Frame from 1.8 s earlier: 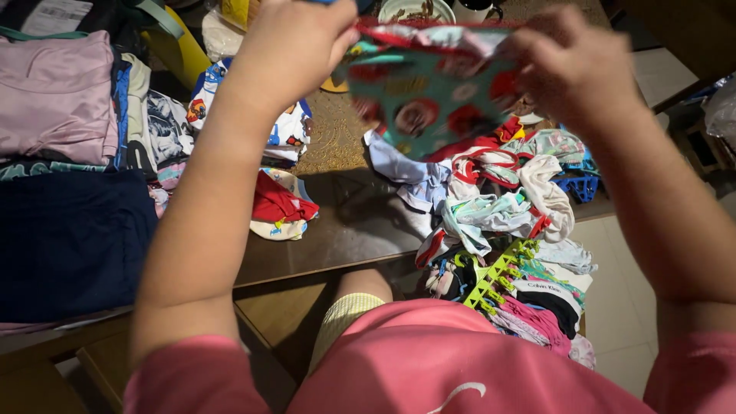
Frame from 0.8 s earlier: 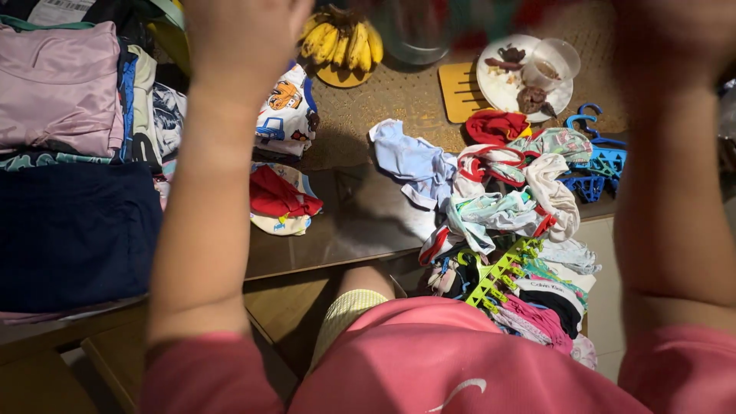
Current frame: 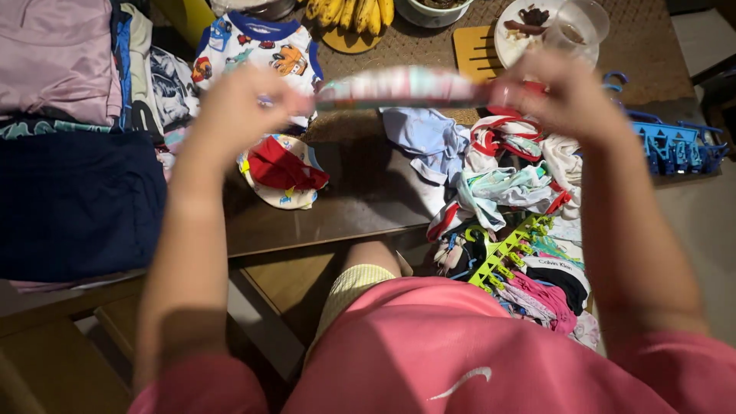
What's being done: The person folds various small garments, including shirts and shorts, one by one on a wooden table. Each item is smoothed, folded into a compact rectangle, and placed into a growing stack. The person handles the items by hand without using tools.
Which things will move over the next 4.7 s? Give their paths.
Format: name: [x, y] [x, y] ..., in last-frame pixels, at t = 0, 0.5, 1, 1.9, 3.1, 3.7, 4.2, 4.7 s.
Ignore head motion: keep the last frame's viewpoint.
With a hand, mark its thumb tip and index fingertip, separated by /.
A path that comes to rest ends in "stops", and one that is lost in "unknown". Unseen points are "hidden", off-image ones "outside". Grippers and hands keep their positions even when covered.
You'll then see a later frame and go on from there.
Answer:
teal Star Wars shirt with red trim: [400, 90] [378, 184] [373, 167] [374, 92] [252, 35] [256, 57] stops
white dinosaur shirt with red trim: [504, 140] [504, 140] [504, 140] [504, 140] [504, 140] [517, 121] [575, 33] [560, 73]
left hand: [302, 106]/[302, 101] [332, 235]/[329, 232] [342, 162]/[324, 149] [305, 136]/[348, 125] [306, 82]/[261, 56] [481, 157]/[490, 132] [545, 89]/[518, 62] [490, 70]/[489, 67]
right hand: [504, 101]/[503, 93] [449, 216]/[445, 217] [407, 159]/[401, 134] [435, 99]/[414, 81] [437, 114]/[439, 91] [531, 115]/[536, 116] [569, 4]/outside outside

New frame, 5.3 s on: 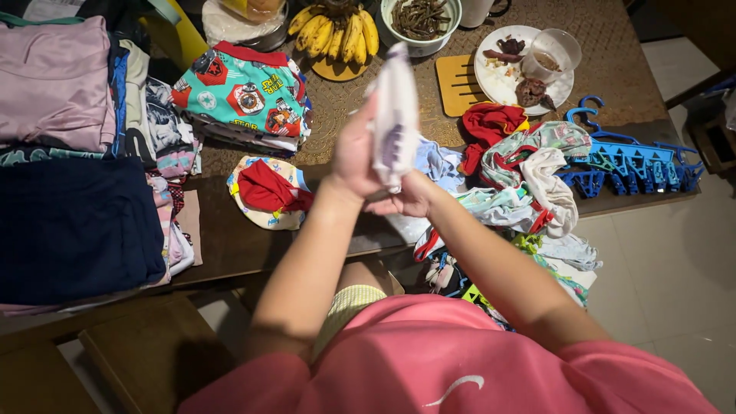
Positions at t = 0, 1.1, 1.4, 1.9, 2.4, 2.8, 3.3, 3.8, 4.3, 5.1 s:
white dinosaur shirt with red trim: [393, 117] [402, 168] [404, 181] [382, 129] [367, 214] [358, 193] [365, 185] [381, 168] [302, 86] [250, 84]
right hand: [392, 157]/[366, 162] [519, 96]/[514, 73] [483, 159]/[478, 141] [476, 117]/[481, 101] [432, 246]/[426, 241] [401, 171]/[397, 155] [354, 202]/[364, 190] [403, 152]/[391, 154] [367, 98]/[342, 85] [442, 164]/[440, 145]

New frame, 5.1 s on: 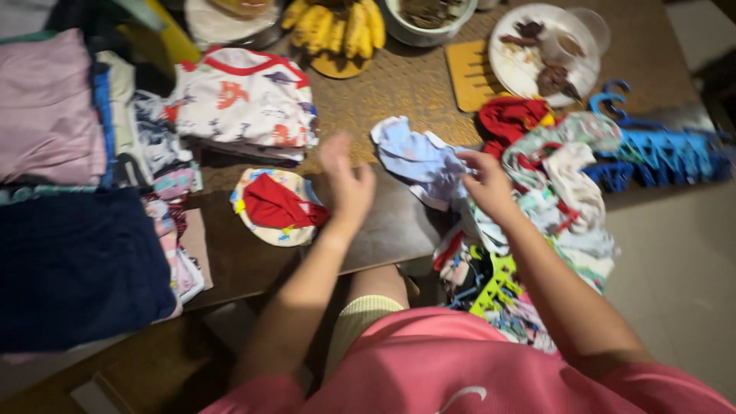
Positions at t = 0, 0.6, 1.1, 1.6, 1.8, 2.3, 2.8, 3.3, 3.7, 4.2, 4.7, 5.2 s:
green cartoon shirt with white trim: [535, 216] [510, 213] [573, 144] [551, 178] [516, 192] [510, 224] [482, 232] [539, 166] [564, 286] [599, 317] [463, 302] [448, 296]
light blue garment: [420, 159] [420, 159] [420, 159] [420, 159] [420, 159] [420, 159] [420, 159] [420, 159] [420, 159] [420, 159] [420, 159] [500, 172]
pale gray garment with red trim: [451, 244] [451, 244] [451, 244] [451, 244] [451, 244] [451, 244] [451, 244] [451, 244] [451, 244] [451, 244] [451, 244] [488, 211]
left hand: [361, 167]/[344, 141] [463, 200]/[464, 186] [444, 96]/[450, 84] [477, 139]/[477, 124] [437, 116]/[454, 119] [424, 180]/[441, 154] [397, 130]/[407, 136] [364, 162]/[362, 163] [390, 184]/[381, 172] [477, 140]/[467, 102] [429, 157]/[429, 156] [407, 154]/[392, 151]
right hand: [461, 177]/[458, 157] [521, 199]/[527, 185] [651, 106]/[643, 100] [580, 86]/[564, 75] [524, 140]/[533, 100] [496, 160]/[455, 165] [515, 235]/[509, 230] [568, 166]/[560, 163] [606, 128]/[591, 98] [533, 166]/[520, 161] [481, 130]/[477, 109] [504, 203]/[509, 162]

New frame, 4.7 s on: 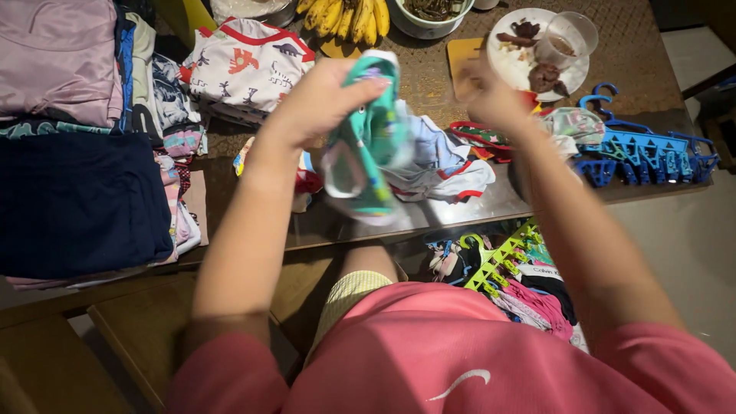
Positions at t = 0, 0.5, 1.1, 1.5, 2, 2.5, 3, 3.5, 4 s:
green cartoon shirt with white trim: [368, 138] [356, 140] [387, 136] [426, 124] [405, 84] [395, 183] [396, 173] [405, 179] [395, 167]
light blue garment: [435, 147] [470, 133] [479, 178] stops
left hand: [390, 93]/[394, 98] [372, 89]/[361, 89] [375, 108]/[370, 105] [341, 87]/[340, 89] [291, 63]/[291, 59] [353, 261]/[356, 249] [405, 257]/[403, 234] [356, 238]/[359, 233] [335, 176]/[329, 176]
right hand: [457, 99]/[456, 82] [481, 176]/[488, 138] [495, 58]/[489, 50] [533, 51]/[533, 51] [511, 77]/[543, 61] [453, 239]/[460, 233] [453, 191]/[450, 181] [471, 224]/[466, 217] [448, 150]/[453, 150]

